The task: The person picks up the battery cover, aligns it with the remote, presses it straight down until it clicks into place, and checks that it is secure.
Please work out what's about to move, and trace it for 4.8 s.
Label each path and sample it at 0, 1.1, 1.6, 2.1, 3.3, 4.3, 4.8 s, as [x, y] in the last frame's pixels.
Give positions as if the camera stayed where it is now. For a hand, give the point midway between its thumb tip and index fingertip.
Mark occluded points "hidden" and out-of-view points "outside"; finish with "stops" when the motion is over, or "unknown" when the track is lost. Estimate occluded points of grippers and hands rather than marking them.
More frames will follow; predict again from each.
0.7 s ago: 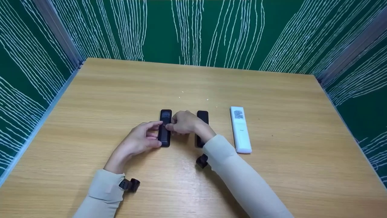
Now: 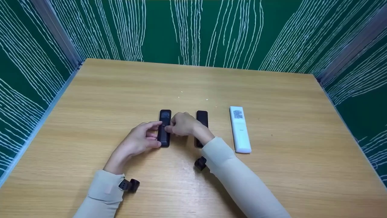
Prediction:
right hand: [177, 130] [177, 136] [177, 138] [177, 137] [177, 131] [177, 136] [178, 136]

